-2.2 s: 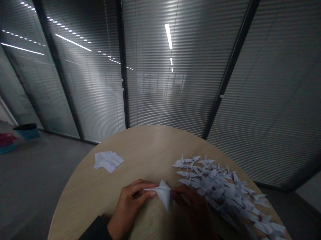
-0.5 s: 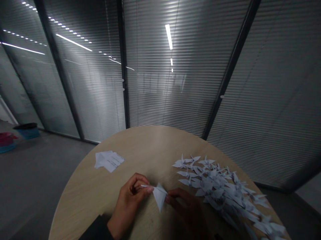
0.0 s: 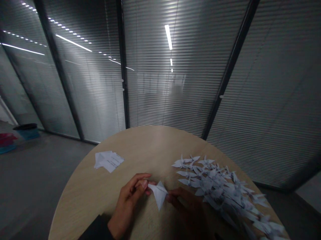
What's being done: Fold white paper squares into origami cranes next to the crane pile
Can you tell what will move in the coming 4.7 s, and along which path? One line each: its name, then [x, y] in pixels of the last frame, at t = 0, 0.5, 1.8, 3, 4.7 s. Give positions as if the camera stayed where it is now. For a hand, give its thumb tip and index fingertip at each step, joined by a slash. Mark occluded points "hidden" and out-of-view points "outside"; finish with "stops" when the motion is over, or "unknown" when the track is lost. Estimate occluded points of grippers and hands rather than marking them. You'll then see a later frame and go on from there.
white origami paper: [159, 194] [159, 188] [161, 188] [160, 182] [159, 189]
left hand: [147, 180]/[151, 176] [160, 195]/[152, 172] [154, 182]/[155, 183] [157, 195]/[152, 167] [156, 193]/[160, 182]
right hand: [174, 188]/[172, 182] [169, 192]/[168, 187] [172, 188]/[168, 189] [173, 187]/[169, 188] unknown

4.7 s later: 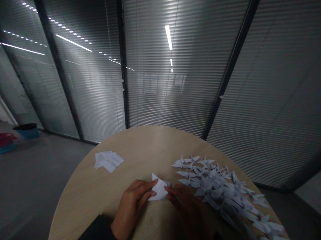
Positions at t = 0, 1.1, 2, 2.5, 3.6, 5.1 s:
white origami paper: [159, 189] [159, 189] [160, 198] [161, 197] [159, 193] [161, 194]
left hand: [156, 193]/[160, 182] [154, 193]/[158, 190] [158, 192]/[159, 194] [158, 189]/[157, 194] [159, 198]/[160, 185] [152, 196]/[161, 192]

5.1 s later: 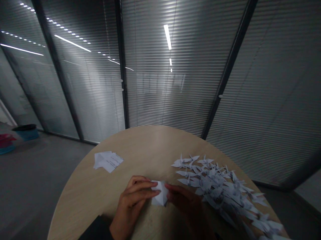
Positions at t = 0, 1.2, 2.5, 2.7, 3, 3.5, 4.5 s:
white origami paper: [160, 194] [161, 189] [158, 195] [158, 197] [158, 200] [160, 198] [159, 196]
left hand: [151, 196]/[160, 192] [156, 195]/[161, 193] [157, 194]/[158, 191] [158, 195]/[159, 194] [159, 194]/[160, 197] [163, 211]/[164, 193] [157, 200]/[158, 177]
right hand: [167, 192]/[163, 188] [174, 195]/[166, 198] [166, 195]/[165, 197] [165, 195]/[165, 197] [163, 197]/[162, 199] [164, 194]/[166, 193] [167, 195]/[163, 193]

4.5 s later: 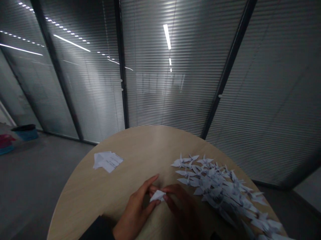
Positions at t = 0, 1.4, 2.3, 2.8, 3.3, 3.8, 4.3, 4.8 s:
white origami paper: [159, 196] [162, 195] [163, 198] [161, 197] [160, 197] [160, 198] [161, 205] [159, 199]
left hand: [157, 200]/[158, 177] [158, 190]/[160, 191] [164, 202]/[161, 193] [158, 195]/[159, 188] [152, 190]/[158, 183] [158, 196]/[158, 189] [159, 197]/[159, 193] [159, 191]/[156, 186]
right hand: [166, 195]/[163, 193] [163, 194]/[163, 201] [162, 196]/[162, 205] [160, 198]/[160, 203] [161, 196]/[160, 203] [160, 200]/[159, 201] [162, 201]/[162, 207] [161, 197]/[161, 211]

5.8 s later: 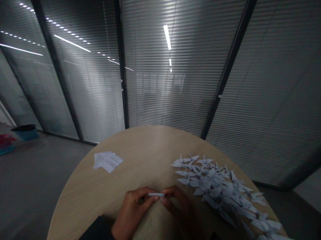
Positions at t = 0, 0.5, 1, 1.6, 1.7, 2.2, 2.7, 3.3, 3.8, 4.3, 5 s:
white origami paper: [157, 195] [159, 200] [159, 202] [158, 198] [158, 200] [160, 198] [159, 199] [161, 204] [160, 202] [155, 193] [154, 192]
left hand: [159, 196]/[161, 199] [161, 194]/[160, 207] [158, 189]/[159, 211] [161, 203]/[158, 206] [160, 205]/[158, 208] [162, 201]/[159, 208] [161, 201]/[159, 209] [165, 208]/[165, 211] [159, 192]/[167, 205] [156, 188]/[161, 198] [158, 188]/[161, 197]
right hand: [163, 195]/[163, 195] [164, 195]/[164, 202] [163, 197]/[165, 204] [162, 200]/[165, 208] [160, 201]/[163, 210] [163, 198]/[164, 209] [163, 197]/[157, 186] [164, 198]/[160, 196] [165, 200]/[162, 204] [161, 203]/[158, 209] [161, 205]/[158, 209]

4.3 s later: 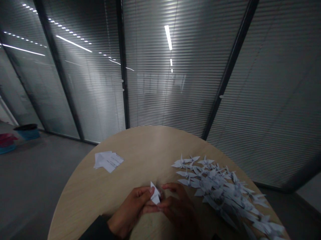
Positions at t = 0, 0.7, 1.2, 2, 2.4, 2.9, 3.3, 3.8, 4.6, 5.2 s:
white origami paper: [155, 194] [155, 193] [160, 201] [163, 201] [162, 201] [158, 196] [156, 196] [157, 203] [160, 201] [161, 198]
left hand: [157, 188]/[162, 199] [159, 189]/[162, 198] [161, 196]/[164, 193] [161, 210]/[168, 192] [161, 205]/[167, 198] [161, 191]/[166, 202] [160, 196]/[160, 199] [163, 199]/[157, 194] [162, 198]/[155, 189] [157, 191]/[154, 187]
right hand: [161, 204]/[159, 210] [161, 205]/[158, 210] [156, 204]/[156, 210] [161, 200]/[158, 208] [158, 202]/[158, 214] [158, 201]/[159, 214] [158, 199]/[160, 213] [161, 197]/[163, 207] [164, 196]/[164, 205] [165, 195]/[165, 203]

